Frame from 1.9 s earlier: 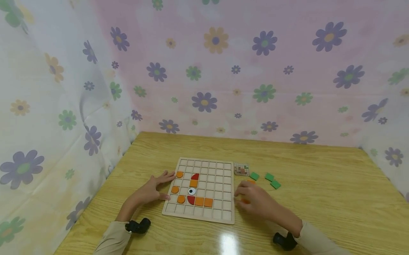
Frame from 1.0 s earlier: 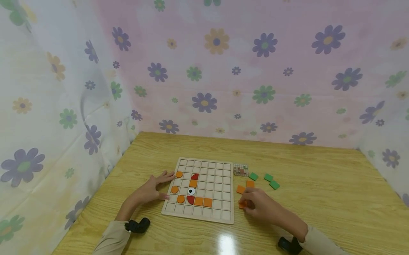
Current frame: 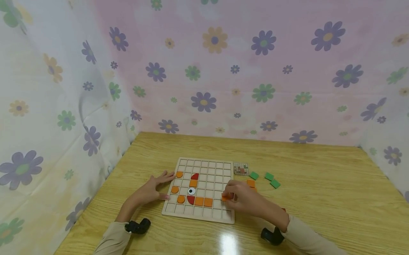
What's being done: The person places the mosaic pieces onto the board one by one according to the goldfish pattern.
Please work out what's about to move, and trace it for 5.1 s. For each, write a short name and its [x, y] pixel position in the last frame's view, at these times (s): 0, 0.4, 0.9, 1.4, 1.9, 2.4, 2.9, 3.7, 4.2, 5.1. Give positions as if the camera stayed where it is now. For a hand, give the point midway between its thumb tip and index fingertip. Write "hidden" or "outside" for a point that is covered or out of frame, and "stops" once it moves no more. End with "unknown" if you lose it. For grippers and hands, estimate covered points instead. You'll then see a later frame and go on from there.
orange square tile: [226, 198] [217, 196] [206, 194] [203, 192] stops
right hand: [229, 201] [218, 199] [208, 198] [203, 197] [202, 196] [206, 198] [211, 199] [213, 199] [233, 198] [259, 198]

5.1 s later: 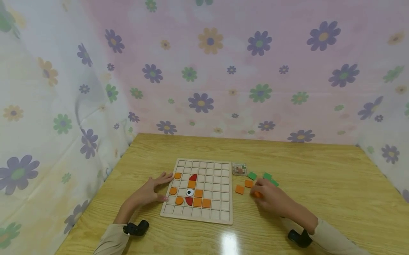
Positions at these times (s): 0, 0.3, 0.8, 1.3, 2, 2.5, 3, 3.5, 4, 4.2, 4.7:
orange square tile: [257, 193] [260, 195] [259, 215] [259, 216] [254, 209] [240, 202] [225, 197] [217, 194] [211, 192] [209, 193] [208, 194]
right hand: [257, 198] [261, 199] [264, 202] [264, 219] [257, 213] [241, 206] [227, 201] [219, 198] [213, 197] [210, 197] [209, 198]

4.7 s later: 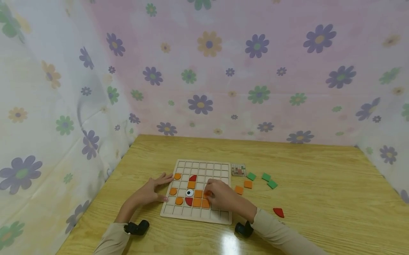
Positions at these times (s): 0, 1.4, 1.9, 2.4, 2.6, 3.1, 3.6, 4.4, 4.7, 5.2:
orange square tile: [239, 190] [239, 190] [239, 190] [239, 190] [239, 190] [237, 191] [229, 189] [212, 185] [206, 185] [201, 184]
right hand: [208, 198] [238, 196] [242, 195] [239, 194] [240, 194] [238, 195] [230, 192] [211, 189] [205, 189] [200, 188]

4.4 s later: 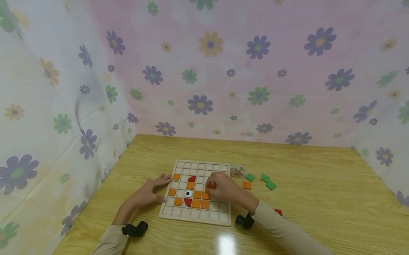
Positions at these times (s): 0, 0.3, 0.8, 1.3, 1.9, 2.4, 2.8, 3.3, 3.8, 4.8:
orange square tile: [211, 186] [205, 185] [200, 184] stops
right hand: [210, 190] [205, 190] [200, 189] [201, 189] [207, 189] [224, 190] [234, 190] [244, 190] [252, 192] [253, 194]

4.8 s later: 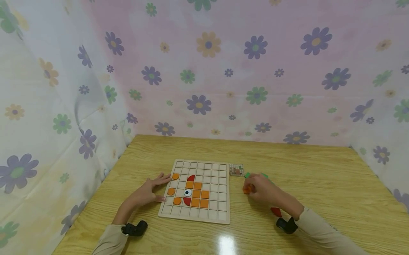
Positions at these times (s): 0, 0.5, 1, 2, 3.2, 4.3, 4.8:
orange square tile: [247, 189] [240, 189] [227, 188] [208, 187] stops
right hand: [251, 193] [244, 192] [230, 190] [210, 189] [213, 191] [257, 201] [269, 208]

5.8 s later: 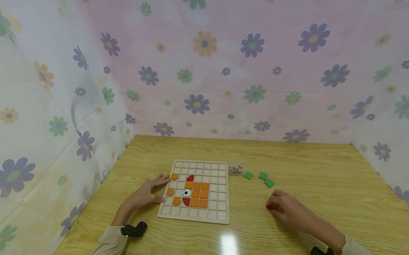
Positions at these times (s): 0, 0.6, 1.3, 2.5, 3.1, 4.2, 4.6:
red quarter-circle tile: [272, 207] [271, 207] [253, 205] [222, 202] [214, 203] stops
right hand: [272, 212] [270, 211] [254, 209] [223, 206] [216, 207] stops

